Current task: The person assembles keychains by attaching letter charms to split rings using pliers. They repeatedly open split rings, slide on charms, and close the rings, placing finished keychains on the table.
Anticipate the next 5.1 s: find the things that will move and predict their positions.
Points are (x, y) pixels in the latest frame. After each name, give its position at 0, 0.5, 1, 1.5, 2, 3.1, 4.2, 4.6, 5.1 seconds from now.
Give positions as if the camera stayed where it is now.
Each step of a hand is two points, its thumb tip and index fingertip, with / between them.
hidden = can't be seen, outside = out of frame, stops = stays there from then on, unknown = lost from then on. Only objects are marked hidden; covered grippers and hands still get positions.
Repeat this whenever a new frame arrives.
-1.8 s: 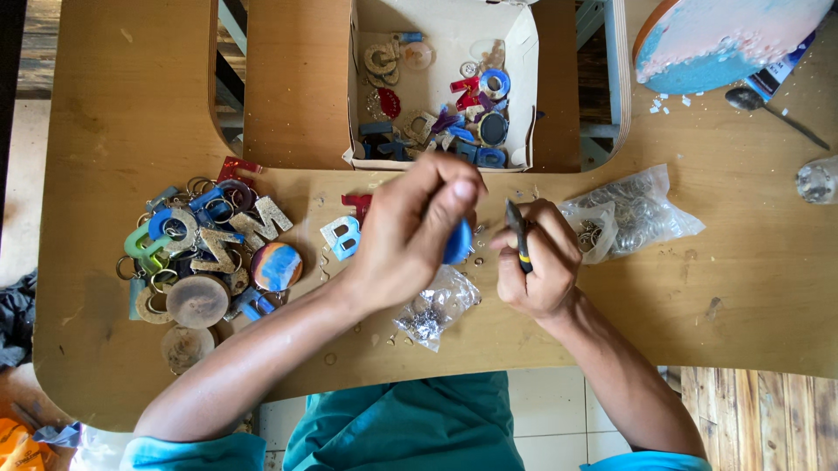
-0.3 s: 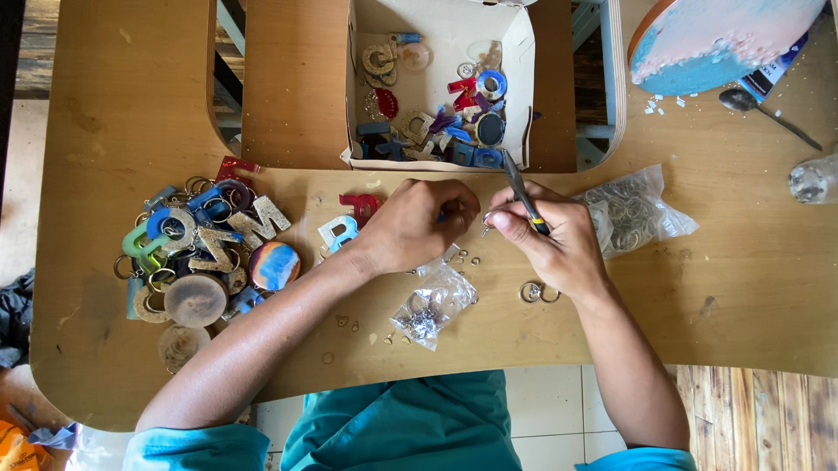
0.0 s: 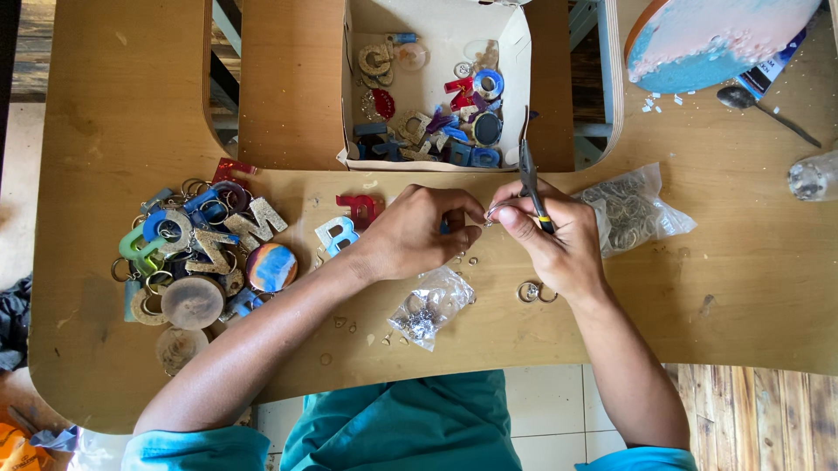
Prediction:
needle-nose pliers: (534, 194) (544, 189) (516, 198) (466, 212) (475, 200) (499, 201) (497, 196) (506, 194) (510, 192)
round blue resin charm: (445, 226) (438, 220) (414, 208) hidden hidden hidden hidden hidden hidden
metal split ring with chain: (491, 216) (496, 210) hidden hidden hidden hidden hidden (474, 223) (474, 223)
left hand: (470, 233)/(481, 224) (468, 230)/(477, 225) (443, 202)/(444, 208) (425, 197)/(416, 207) (419, 200)/(410, 212) (458, 229)/(449, 233) (460, 227)/(445, 237) (466, 227)/(465, 223) (465, 230)/(467, 218)
right hand: (502, 213)/(497, 215) (508, 204)/(502, 207) (479, 218)/(477, 204) (459, 220)/(453, 215) (463, 220)/(460, 213) (472, 234)/(472, 233) (476, 223)/(473, 227) (482, 224)/(482, 229) (484, 220)/(484, 224)

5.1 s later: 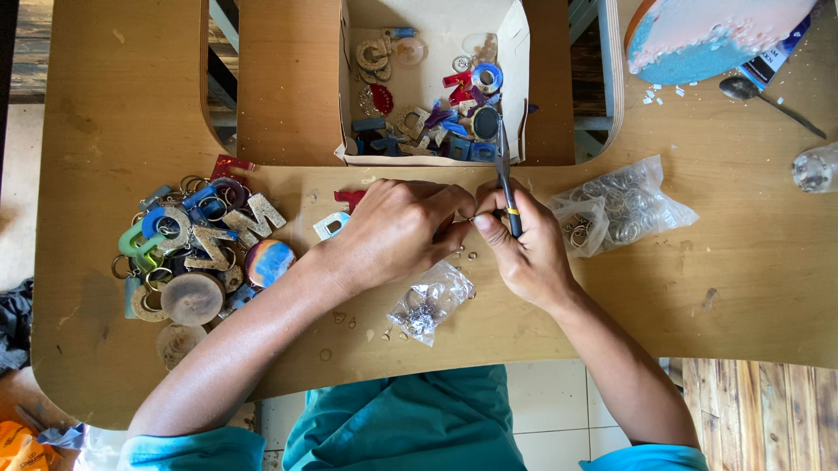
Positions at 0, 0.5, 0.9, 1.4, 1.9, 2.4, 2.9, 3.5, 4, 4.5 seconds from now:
needle-nose pliers: (508, 186) (516, 189) (528, 194) (528, 195) (523, 190) (533, 187) (513, 181) (513, 181) (520, 195) (517, 201)
metal split ring with chain: (473, 217) (480, 226) (484, 231) (484, 232) (482, 230) (494, 222) (483, 218) (481, 216) (479, 223) (481, 224)
left hand: (463, 225)/(465, 212) (472, 236)/(469, 224) (477, 239)/(474, 233) (472, 240)/(472, 233) (475, 240)/(473, 233) (486, 216)/(497, 213) (479, 225)/(477, 216) (476, 220)/(474, 212) (471, 224)/(472, 221) (470, 225)/(470, 228)
right hand: (483, 214)/(482, 218) (489, 223)/(487, 225) (496, 230)/(493, 230) (499, 232)/(498, 232) (498, 232)/(494, 231) (506, 228)/(501, 226) (491, 216)/(483, 219) (492, 218)/(486, 218) (474, 225)/(487, 217) (473, 227)/(487, 225)

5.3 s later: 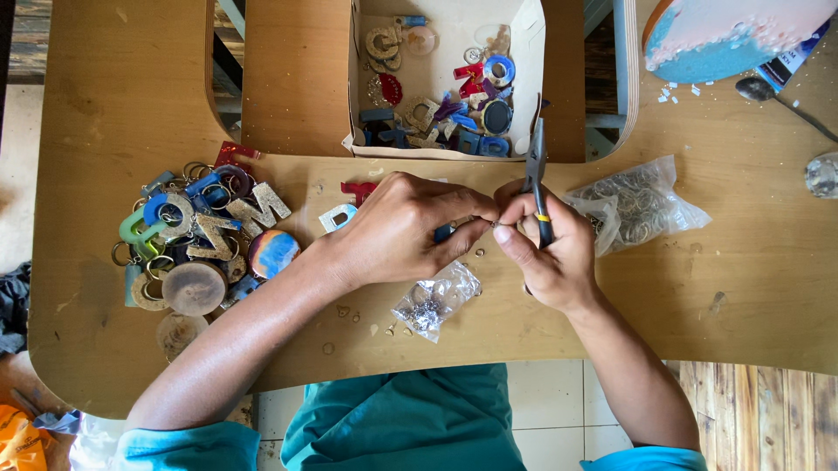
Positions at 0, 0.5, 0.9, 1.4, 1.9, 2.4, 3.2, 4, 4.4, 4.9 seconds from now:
needle-nose pliers: (538, 188) (543, 199) (522, 215) (529, 211) (536, 198) (528, 198) (569, 198) (524, 218) (502, 212) (502, 220)
round blue resin charm: (444, 233) (439, 226) (437, 222) (462, 219) (467, 219) (466, 219) hidden (476, 222) (461, 212) (461, 215)
metal split ring with chain: (495, 224) (494, 234) (476, 245) (484, 243) (493, 237) (490, 238) (511, 226) (484, 216) (472, 206) (472, 206)
left hand: (487, 221)/(496, 217) (477, 185)/(477, 202) (452, 195)/(468, 200) (481, 191)/(491, 197) (491, 212)/(502, 198) (490, 211)/(500, 199) (502, 233)/(507, 220) (480, 214)/(480, 209) (471, 201)/(466, 202) (473, 200)/(467, 202)
right hand: (501, 229)/(507, 221) (500, 233)/(507, 227) (484, 248)/(490, 241) (494, 248)/(498, 242) (501, 248)/(505, 240) (500, 249)/(504, 242) (517, 227)/(528, 222) (513, 227)/(494, 193) (503, 231)/(482, 197) (502, 236)/(488, 222)

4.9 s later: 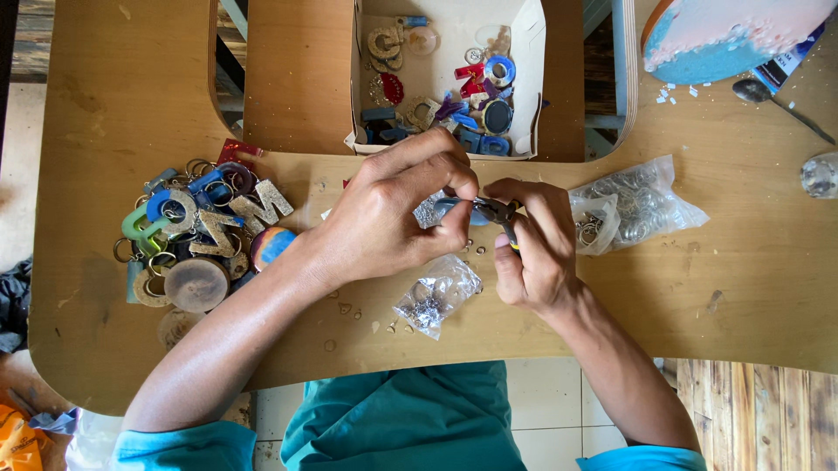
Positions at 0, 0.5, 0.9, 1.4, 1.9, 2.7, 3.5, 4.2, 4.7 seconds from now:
needle-nose pliers: (503, 217) (501, 224) (507, 222) (502, 227) (503, 223) (513, 212) (527, 200) (553, 205) (807, 193)
round blue resin charm: (463, 211) (463, 212) (472, 218) (466, 218) (457, 211) (265, 222) (307, 228) stops
metal split ring with chain: (474, 203) (475, 206) (476, 208) (474, 207) (443, 201) hidden hidden hidden (277, 238)
gold glitter letter charm: (385, 42) (385, 42) (385, 42) (385, 42) (385, 42) (385, 42) (415, 48) (452, 55) (544, 238)
left hand: (475, 196)/(469, 198) (475, 199)/(470, 201) (473, 209)/(464, 210) (475, 208)/(463, 209) (429, 204)/(438, 198) (244, 218)/(239, 217) (392, 55)/(396, 40) (443, 78)/(461, 59) (547, 253)/(558, 244)
right hand: (503, 232)/(488, 219) (502, 239)/(483, 229) (506, 240)/(489, 223) (504, 244)/(478, 228) (501, 240)/(477, 222) (499, 234)/(476, 216) (514, 219)/(490, 199) (540, 224)/(509, 203) (745, 199)/(726, 174)

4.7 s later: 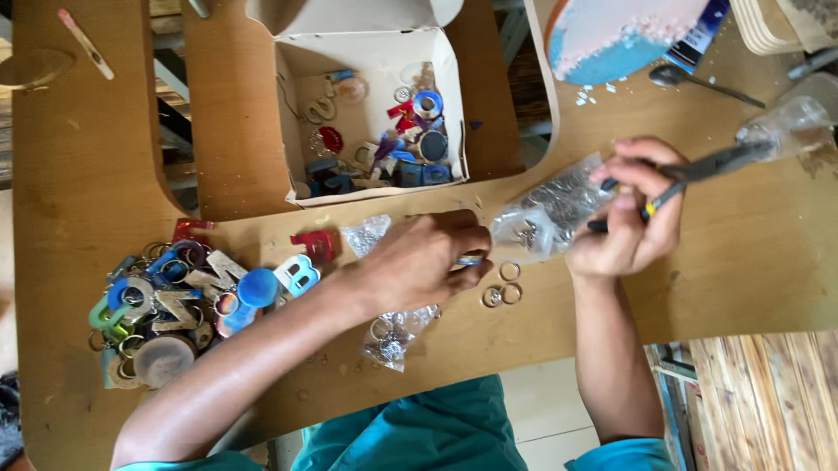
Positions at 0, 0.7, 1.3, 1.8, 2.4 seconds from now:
needle-nose pliers: (681, 179) (641, 153) (632, 154) (570, 158) (498, 203)
gold glitter letter charm: (469, 259) hidden hidden (454, 202) (375, 212)
metal split ring with chain: hidden hidden hidden (499, 221) (449, 219)
left hand: (481, 271)/(492, 259) (512, 235)/(507, 242) (526, 239)/(526, 235) (485, 219)/(493, 207) (425, 219)/(429, 215)
right hand: (630, 194)/(614, 172) (603, 172)/(582, 152) (594, 171)/(574, 154) (532, 188)/(517, 175) (459, 244)/(460, 233)

